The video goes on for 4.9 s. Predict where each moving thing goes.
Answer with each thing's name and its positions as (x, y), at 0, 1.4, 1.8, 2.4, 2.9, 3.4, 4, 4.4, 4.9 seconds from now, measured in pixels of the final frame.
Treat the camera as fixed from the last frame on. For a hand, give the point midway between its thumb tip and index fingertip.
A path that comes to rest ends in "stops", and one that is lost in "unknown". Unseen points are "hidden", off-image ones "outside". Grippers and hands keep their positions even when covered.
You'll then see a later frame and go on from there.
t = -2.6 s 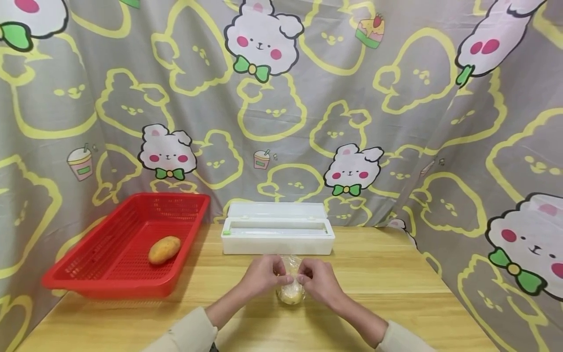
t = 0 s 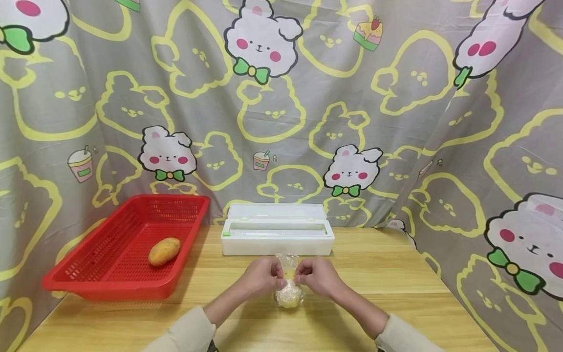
left hand: (283, 285) (277, 260) (276, 257) (284, 266) (287, 275) stops
right hand: (297, 281) (292, 261) (290, 257) (292, 264) (296, 275) (293, 277) (296, 278) stops

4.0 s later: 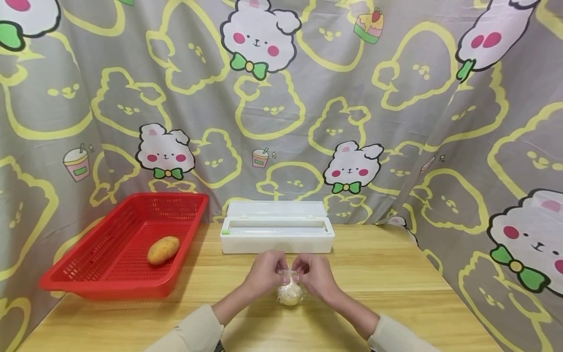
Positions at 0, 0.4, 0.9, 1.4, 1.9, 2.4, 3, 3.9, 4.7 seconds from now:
left hand: (287, 279) (283, 279) (284, 276) (284, 278) (282, 278) (278, 276) (281, 279) (276, 283) (280, 289)
right hand: (296, 277) (294, 279) (295, 280) (291, 278) (288, 279) (284, 276) (287, 277) (291, 279) (293, 282)

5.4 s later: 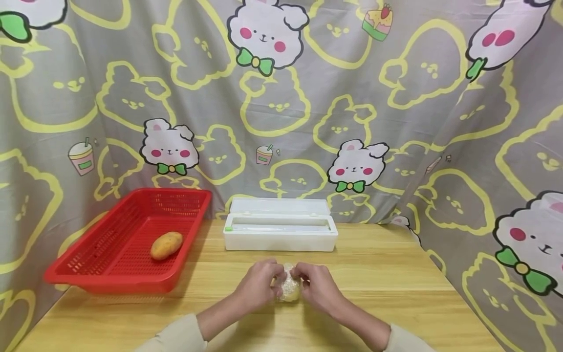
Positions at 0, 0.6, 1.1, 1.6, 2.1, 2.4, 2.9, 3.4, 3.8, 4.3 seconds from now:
left hand: (279, 292) (276, 292) (278, 287) (284, 272) (281, 268) (285, 272) (284, 272) (283, 274) (276, 268) (270, 271)
right hand: (302, 286) (300, 287) (299, 285) (299, 274) (299, 273) (299, 271) (289, 275) (286, 281) (286, 281) (291, 278)

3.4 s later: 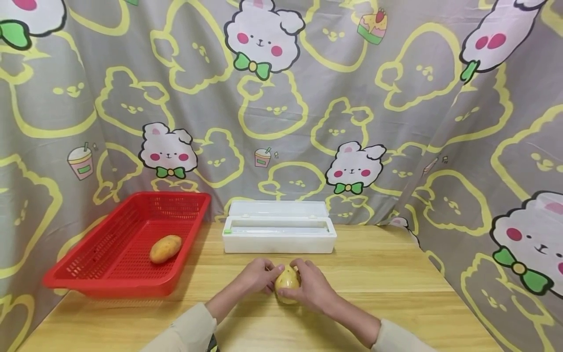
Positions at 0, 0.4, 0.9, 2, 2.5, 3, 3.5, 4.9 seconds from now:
potato in plastic wrap: (287, 285) (287, 284) (290, 283) (370, 260) (371, 262) stops
left hand: (281, 276) (274, 270) (268, 273) (260, 272) (259, 274) (252, 244) (240, 232) (244, 227)
right hand: (284, 283) (284, 282) (290, 280) (371, 254) (372, 255) (357, 233) (324, 223) (320, 225)

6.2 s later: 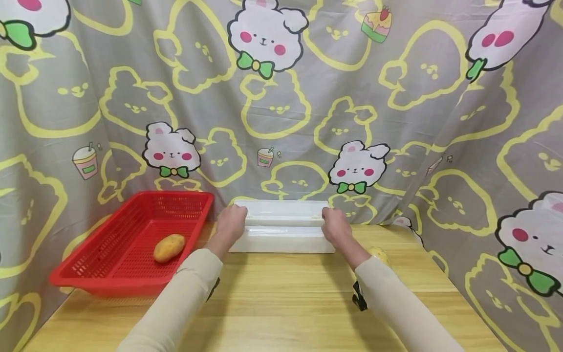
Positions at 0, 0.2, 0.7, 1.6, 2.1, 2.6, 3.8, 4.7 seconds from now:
clear plastic wrap sheet: (284, 218) (284, 217) (285, 214) (285, 207) (286, 203) (286, 201) (286, 194) (286, 188)
left hand: (238, 220) (237, 217) (238, 210) (238, 196) (238, 190) (238, 184) (235, 169) (234, 156)
right hand: (328, 223) (329, 220) (332, 215) (337, 202) (337, 193) (337, 188) (341, 175) (343, 163)

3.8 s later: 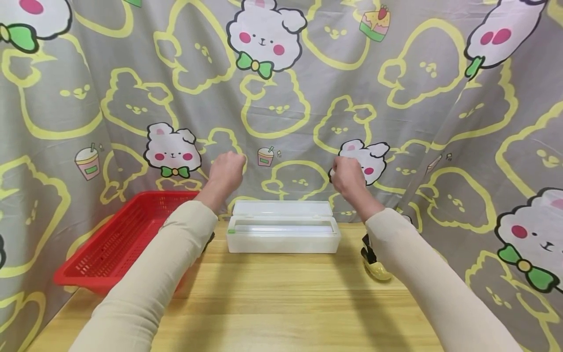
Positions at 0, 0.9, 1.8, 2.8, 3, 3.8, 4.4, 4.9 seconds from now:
clear plastic wrap sheet: (286, 193) (286, 187) (288, 179) (288, 171) (288, 169) (288, 164) (288, 160) (289, 166)
left hand: (235, 169) (234, 155) (232, 143) (226, 123) (223, 121) (219, 107) (217, 100) (212, 113)
right hand: (341, 174) (343, 162) (348, 149) (355, 132) (355, 129) (359, 117) (367, 111) (367, 118)

